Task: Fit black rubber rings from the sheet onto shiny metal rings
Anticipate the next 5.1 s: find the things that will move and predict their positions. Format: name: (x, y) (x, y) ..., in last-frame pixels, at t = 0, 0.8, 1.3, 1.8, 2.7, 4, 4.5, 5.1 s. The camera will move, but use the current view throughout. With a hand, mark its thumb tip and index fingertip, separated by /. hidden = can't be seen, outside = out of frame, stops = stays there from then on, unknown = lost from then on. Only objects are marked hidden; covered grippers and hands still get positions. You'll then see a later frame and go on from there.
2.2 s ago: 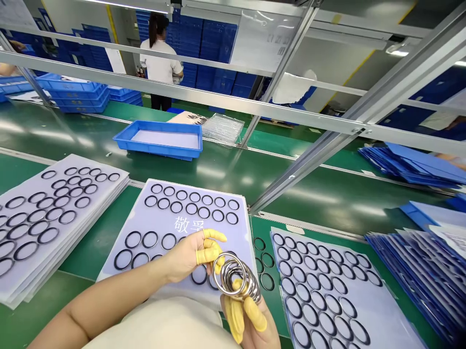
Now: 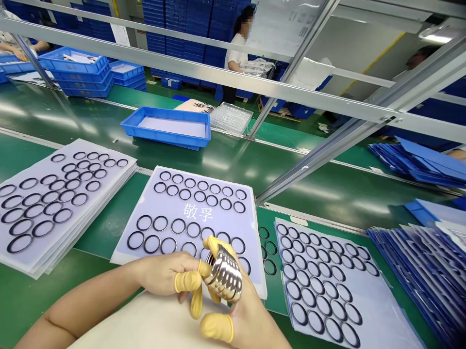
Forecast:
stack of shiny metal rings: (224, 274) (219, 271) (218, 269) (216, 264) (216, 252) (213, 264) (216, 269) (218, 277)
left hand: (196, 275)/(213, 300) (214, 269)/(215, 287) (213, 274)/(210, 282) (210, 284)/(214, 277) (214, 270)/(208, 270) (202, 257)/(206, 278) (191, 263)/(187, 278) (170, 337)/(200, 318)
right hand: (206, 338)/(194, 268) (200, 309)/(192, 252) (202, 302)/(187, 261) (217, 281)/(197, 279) (223, 251)/(218, 275) (221, 284)/(210, 290) (201, 297)/(187, 282) outside/(193, 246)

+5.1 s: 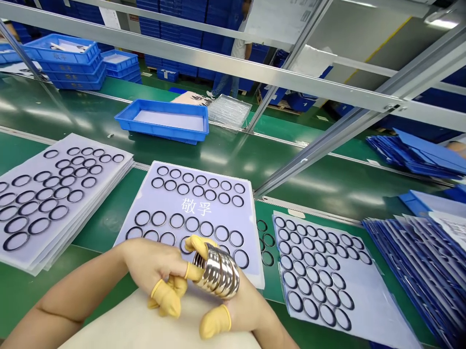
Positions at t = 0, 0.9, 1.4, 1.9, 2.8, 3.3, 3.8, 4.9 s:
stack of shiny metal rings: (217, 271) (206, 262) (201, 269) (182, 231) (172, 203) (185, 203) (204, 205) (214, 212)
left hand: (169, 331)/(199, 311) (196, 252)/(202, 265) (192, 255)/(201, 266) (163, 232)/(168, 232) (147, 207)/(153, 205) (161, 209)/(164, 209) (173, 212)/(177, 207) (191, 214)/(191, 214)
right hand: outside/(191, 241) (195, 301)/(184, 280) (191, 321)/(178, 303) unknown

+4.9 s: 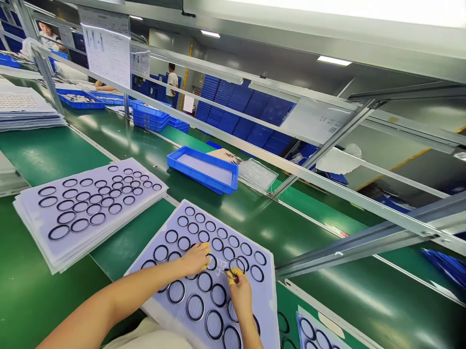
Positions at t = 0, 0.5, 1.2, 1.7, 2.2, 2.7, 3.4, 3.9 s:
shiny metal ring: hidden hidden hidden hidden hidden (273, 281) outside outside
shiny metal ring: hidden hidden hidden hidden hidden (246, 264) outside outside
left hand: (206, 267)/(206, 266) (212, 271)/(215, 268) (219, 305)/(216, 302) (224, 281)/(224, 282) (228, 278)/(230, 276) (251, 274)/(250, 271) (286, 336)/(263, 340) (249, 340)/(232, 331)
right hand: (226, 268)/(228, 270) (235, 276)/(236, 272) (244, 294)/(241, 286) (246, 298)/(243, 290) (260, 288)/(258, 281) (278, 287)/(274, 288) outside outside

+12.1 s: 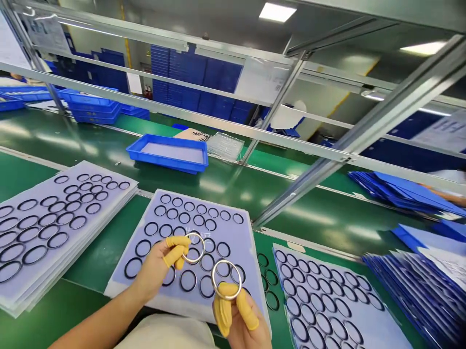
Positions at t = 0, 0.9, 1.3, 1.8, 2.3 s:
shiny metal ring: (226, 279) (233, 275) (227, 257) (241, 263) hidden
shiny metal ring: (193, 247) (220, 269) (239, 256) (241, 260) hidden
shiny metal ring: (210, 224) (210, 224) (210, 224) (210, 224) (243, 236)
left hand: (190, 248)/(192, 246) (208, 251)/(212, 243) (208, 254)/(207, 240) (208, 231)/(210, 234) (240, 228)/(235, 237)
right hand: (242, 294)/(225, 290) (244, 287)/(233, 286) (239, 264)/(238, 270) (252, 265)/(246, 270) unknown

